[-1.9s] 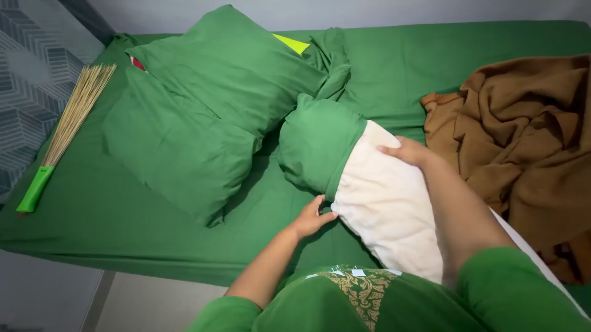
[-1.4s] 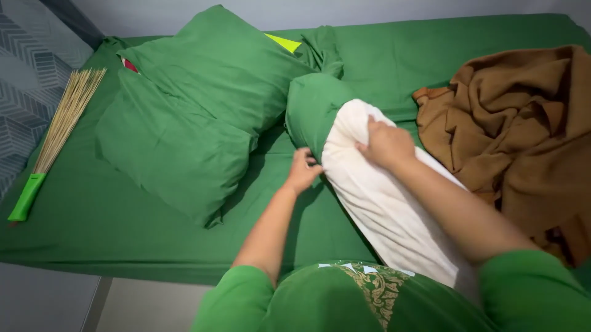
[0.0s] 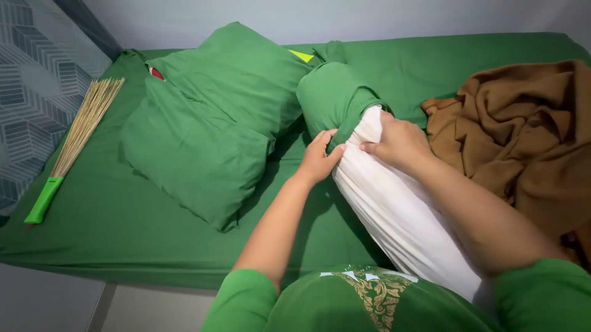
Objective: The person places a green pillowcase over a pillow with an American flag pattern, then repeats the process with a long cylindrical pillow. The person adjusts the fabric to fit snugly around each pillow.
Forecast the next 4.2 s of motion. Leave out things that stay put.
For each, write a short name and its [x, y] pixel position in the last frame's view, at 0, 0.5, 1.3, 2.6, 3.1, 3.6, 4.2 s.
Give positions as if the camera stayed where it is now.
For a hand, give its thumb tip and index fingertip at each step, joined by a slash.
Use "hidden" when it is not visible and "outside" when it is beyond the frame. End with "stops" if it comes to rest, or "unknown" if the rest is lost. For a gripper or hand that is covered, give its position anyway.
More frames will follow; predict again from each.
long white bolster pillow: [392, 194] [381, 215] [374, 214] [443, 199] [475, 190] [423, 199] [433, 203]
green bolster pillowcase: [332, 100] [325, 122] [327, 137] [368, 124] [395, 105] [341, 95] [347, 119]
left hand: [340, 148]/[338, 135] [355, 157]/[353, 160] [322, 186]/[314, 178] [365, 189]/[356, 173] [366, 191]/[362, 172] [363, 151]/[352, 132] [373, 189]/[371, 185]
right hand: [359, 149]/[379, 121] [341, 181]/[350, 181] [363, 176]/[377, 178] [376, 221]/[388, 189] [415, 174]/[425, 162] [403, 165]/[403, 139] [388, 165]/[393, 157]

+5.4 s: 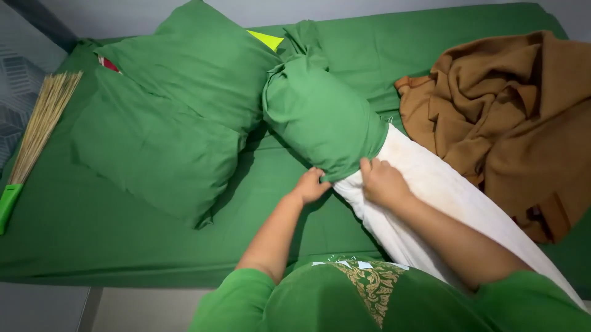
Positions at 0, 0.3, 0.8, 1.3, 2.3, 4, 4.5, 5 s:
long white bolster pillow: [425, 194] [404, 196] [411, 192] [407, 191] [396, 194] [402, 187] [410, 190] [458, 176]
green bolster pillowcase: [323, 118] [311, 92] [327, 98] [328, 84] [320, 99] [331, 103] [333, 102] [343, 91]
left hand: [330, 180]/[325, 175] [343, 141]/[334, 139] [340, 167]/[332, 162] [352, 132]/[356, 134] [352, 163]/[348, 151] outside [349, 178]/[341, 171] [351, 155]/[350, 155]
right hand: [366, 185]/[368, 164] [395, 150]/[388, 119] [397, 144]/[392, 130] [387, 135]/[391, 120] [370, 148]/[383, 139] [402, 117]/[403, 120] [408, 112]/[408, 95] [390, 169]/[389, 151]

